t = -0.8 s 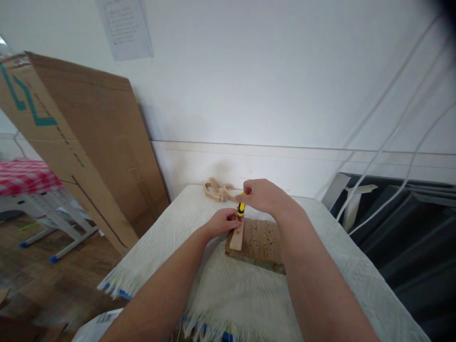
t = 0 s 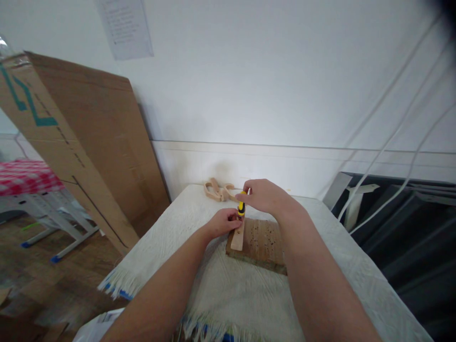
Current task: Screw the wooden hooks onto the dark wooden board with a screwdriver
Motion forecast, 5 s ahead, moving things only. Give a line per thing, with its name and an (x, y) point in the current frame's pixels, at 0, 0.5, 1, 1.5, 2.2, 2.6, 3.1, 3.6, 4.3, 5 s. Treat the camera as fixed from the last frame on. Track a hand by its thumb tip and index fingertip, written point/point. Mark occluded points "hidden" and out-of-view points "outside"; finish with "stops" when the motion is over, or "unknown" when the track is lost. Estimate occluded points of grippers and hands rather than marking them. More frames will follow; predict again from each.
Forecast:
right hand: (236, 194)/(244, 196) (239, 197)/(244, 200) (236, 196)/(238, 197) (234, 194)/(244, 201) (237, 196)/(239, 196) (238, 196)/(241, 199) (237, 196)/(247, 199) (242, 195)/(249, 198) (242, 198)/(252, 202) (244, 194)/(250, 197)

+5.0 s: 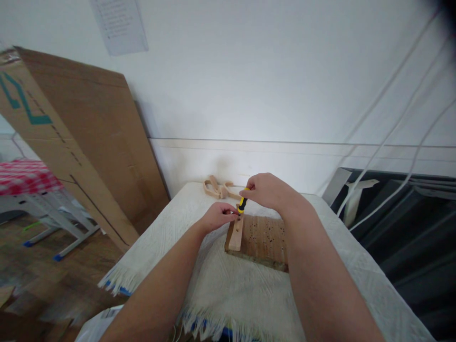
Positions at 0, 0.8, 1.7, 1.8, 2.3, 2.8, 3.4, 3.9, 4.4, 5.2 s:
right hand: (242, 191)/(249, 194) (241, 193)/(248, 195) (241, 193)/(238, 197) (244, 189)/(242, 197) (241, 189)/(239, 191) (239, 190)/(239, 190) (241, 191)/(236, 187) (241, 192)/(238, 189) (238, 194)/(245, 194) (240, 193)/(248, 195)

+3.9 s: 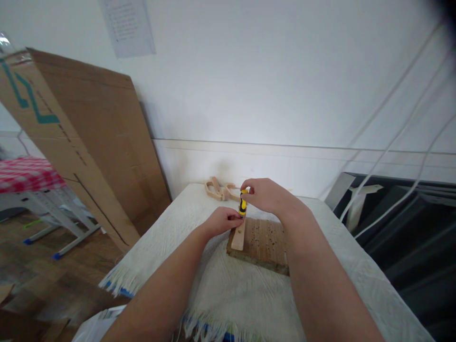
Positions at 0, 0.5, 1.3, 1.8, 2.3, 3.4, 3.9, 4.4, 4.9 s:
small dark screw: hidden hidden hidden hidden hidden hidden (228, 220) (236, 209) (241, 229)
left hand: (244, 222)/(240, 226) (244, 222)/(241, 225) (240, 222)/(243, 223) (239, 221)/(242, 224) (238, 218)/(240, 219) (228, 217)/(218, 208) (224, 219)/(221, 220) (237, 211)/(237, 214) (240, 228)/(244, 231)
right hand: (244, 194)/(241, 191) (242, 196)/(248, 196) (243, 195)/(252, 197) (240, 196)/(248, 197) (240, 197)/(246, 197) (241, 196)/(249, 196) (243, 195)/(250, 195) (246, 194)/(253, 195) (247, 194)/(254, 195)

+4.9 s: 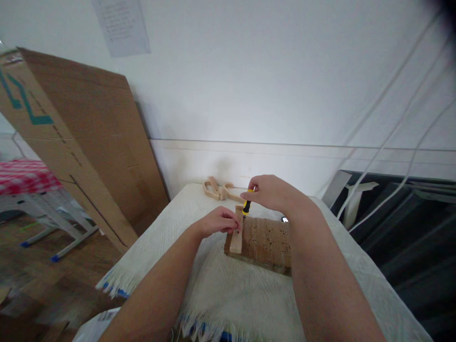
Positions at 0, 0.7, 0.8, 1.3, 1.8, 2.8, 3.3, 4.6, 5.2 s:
yellow and black screwdriver: (247, 204) (246, 206) (247, 205) (246, 208) (244, 210) (243, 210) (240, 214) (242, 206) (243, 206)
left hand: (236, 227)/(240, 231) (244, 232)/(243, 234) stops
right hand: (243, 194)/(251, 195) (243, 194)/(249, 194) (242, 194)/(250, 194) (242, 196)/(249, 197) (240, 196)/(249, 200) (239, 196)/(247, 200) (234, 202)/(239, 204) (238, 191)/(245, 195) (238, 191)/(245, 195)

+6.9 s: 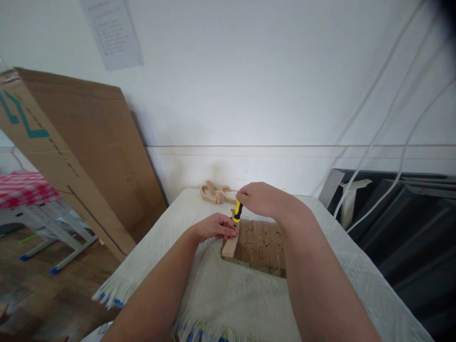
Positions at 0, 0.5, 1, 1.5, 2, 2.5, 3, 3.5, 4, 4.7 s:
right hand: (238, 194)/(240, 203) (230, 194)/(236, 197) (241, 194)/(239, 202) (237, 193)/(240, 199) (240, 194)/(241, 200) (240, 195)/(240, 199) (236, 198)/(244, 201) (240, 197)/(238, 200) (238, 199)/(231, 201) (236, 197)/(227, 199)

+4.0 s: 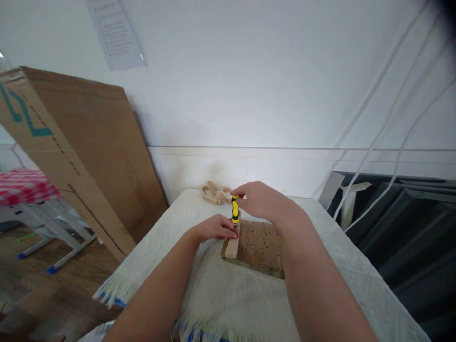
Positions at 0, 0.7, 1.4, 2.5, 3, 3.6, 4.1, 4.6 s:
yellow and black screwdriver: (235, 211) (235, 211) (235, 212) (235, 214) (213, 210) (230, 213) (236, 212) (237, 213)
right hand: (240, 200)/(232, 202) (237, 199)/(229, 200) (237, 201)/(230, 203) (232, 205)/(234, 205) (212, 214)/(215, 208) (223, 203)/(226, 202) (235, 200)/(234, 202) (237, 196)/(239, 203)

